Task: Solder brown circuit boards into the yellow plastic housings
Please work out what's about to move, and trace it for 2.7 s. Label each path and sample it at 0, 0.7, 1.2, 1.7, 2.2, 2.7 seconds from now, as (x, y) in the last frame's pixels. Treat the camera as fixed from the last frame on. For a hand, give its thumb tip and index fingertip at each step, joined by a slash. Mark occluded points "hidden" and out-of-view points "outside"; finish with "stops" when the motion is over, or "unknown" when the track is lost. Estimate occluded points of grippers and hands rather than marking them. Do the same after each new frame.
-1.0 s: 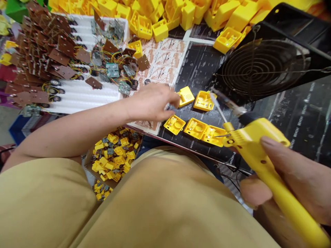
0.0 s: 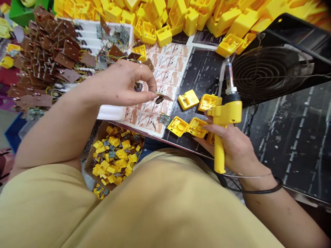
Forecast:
yellow soldering gun: (226, 115) (229, 93) (214, 93) (218, 96) (240, 117) hidden
yellow plastic housing: (211, 138) hidden hidden hidden (219, 134) (222, 137)
brown circuit board with wires: (164, 96) (182, 114) (187, 112) (185, 117) hidden hidden
left hand: (153, 95)/(153, 95) (177, 110)/(176, 99) (175, 108)/(179, 102) (185, 96)/(186, 104) (185, 117)/(185, 120) (188, 118)/(186, 120)
right hand: (198, 137)/(200, 130) (196, 116)/(206, 109) (181, 120)/(198, 106) (182, 125)/(198, 112) (206, 139)/(213, 133) unknown

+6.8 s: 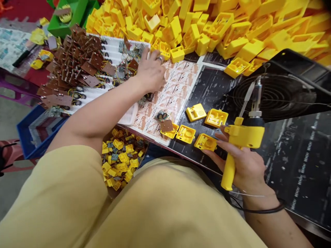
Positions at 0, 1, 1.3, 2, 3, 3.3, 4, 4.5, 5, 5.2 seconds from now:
yellow soldering gun: (244, 136) (277, 132) (294, 145) hidden (275, 188) (275, 181) (268, 179) (244, 174) (263, 176) (295, 176)
left hand: (166, 81)/(165, 79) (244, 142)/(233, 136) (233, 137)/(228, 138) (197, 139)/(194, 140) (196, 138)/(193, 141) (197, 139)/(194, 140) (199, 133)/(195, 135) (201, 134)/(194, 135) (202, 133)/(194, 135) (203, 133)/(196, 133)
right hand: (206, 148)/(216, 142) (217, 146)/(234, 144) (228, 156)/(241, 157) unknown

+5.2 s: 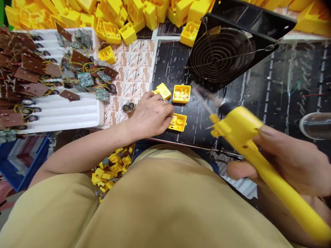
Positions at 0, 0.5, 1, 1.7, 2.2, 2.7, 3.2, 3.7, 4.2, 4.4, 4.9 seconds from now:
yellow soldering gun: (239, 131) (187, 75) (180, 74) (166, 79) (160, 31) (183, 12) (187, 4) (190, 38) (188, 54) (190, 57) (210, 51)
yellow plastic housing: (163, 91) (161, 90) (153, 87) (170, 106) stops
yellow plastic housing: (182, 94) (179, 95) (178, 98) hidden hidden (188, 106) stops
brown circuit board with wires: (111, 72) (111, 72) (111, 72) (102, 58) (156, 74) (168, 62) (167, 72) (175, 81) (173, 91) (172, 97) hidden
left hand: (170, 115)/(166, 116) (164, 92)/(166, 85) (155, 92)/(155, 80) (106, 52)/(102, 59) (152, 77)/(154, 73) (127, 88)/(128, 87) (160, 85)/(162, 83) (158, 85)/(156, 96) (158, 81)/(161, 84) (163, 71)/(162, 82) (158, 86)/(155, 90)
right hand: (216, 153)/(237, 127) (178, 101)/(179, 94) (176, 106)/(173, 96) (164, 108)/(160, 100) (147, 89)/(149, 69) (164, 68)/(162, 56) (163, 75)/(168, 52) (167, 91)/(165, 76) (167, 101)/(170, 88) (165, 103)/(167, 93) (169, 108)/(175, 84)

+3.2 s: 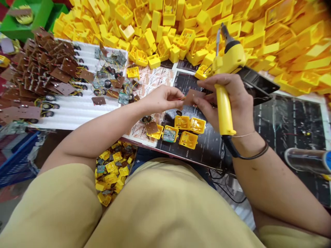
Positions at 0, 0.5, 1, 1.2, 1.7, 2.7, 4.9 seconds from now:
yellow soldering gun: (228, 63) (229, 84) (226, 93) (228, 96) (238, 93) (246, 149) (235, 145)
brown circuit board with wires: (193, 98) (203, 107) (202, 114) (201, 118) hidden hidden hidden
left hand: (183, 105)/(186, 104) (187, 107)/(185, 115) (192, 104)/(191, 106) (203, 100)/(192, 105) (186, 107)/(182, 109) (174, 125)/(174, 127) (175, 126)/(172, 127)
right hand: (194, 101)/(204, 86) (198, 113)/(203, 103) (196, 121)/(207, 113) (195, 123)/(205, 116) (193, 126)/(206, 110) (250, 158)/(259, 141) (236, 156)/(245, 142)

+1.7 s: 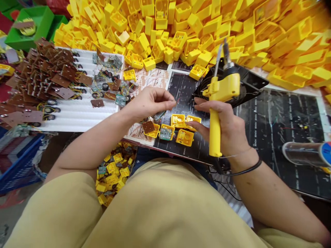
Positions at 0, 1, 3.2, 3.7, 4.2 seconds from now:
yellow soldering gun: (223, 90) (237, 143) (228, 140) (214, 142) hidden
left hand: (178, 106)/(175, 108) (170, 124)/(171, 126) (170, 124)/(168, 126) (173, 123)/(170, 124) (174, 124)/(174, 122)
right hand: (186, 123)/(195, 106) (242, 151)/(249, 134) (230, 150)/(237, 136) (220, 154)/(227, 154) unknown

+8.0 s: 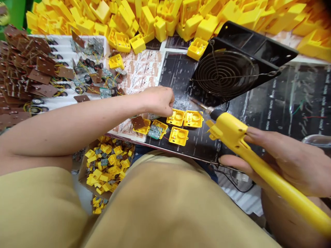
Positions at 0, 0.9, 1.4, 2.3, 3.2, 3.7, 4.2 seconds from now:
yellow soldering gun: (230, 132) (211, 101) (211, 99) outside (220, 58) (231, 118) (236, 144)
green circuit board with wires: (105, 93) (119, 89) (127, 87) (136, 71) (163, 85) hidden hidden
left hand: (165, 112)/(165, 114) (142, 97)/(138, 93) (128, 78)/(126, 80) (132, 82)/(148, 55) (179, 54)/(182, 56) (169, 110)/(172, 113) (175, 109)/(173, 110)
right hand: (221, 154)/(234, 130) (190, 128)/(187, 118) (191, 125)/(190, 116) (139, 54)/(144, 41) (180, 104)/(166, 99) unknown

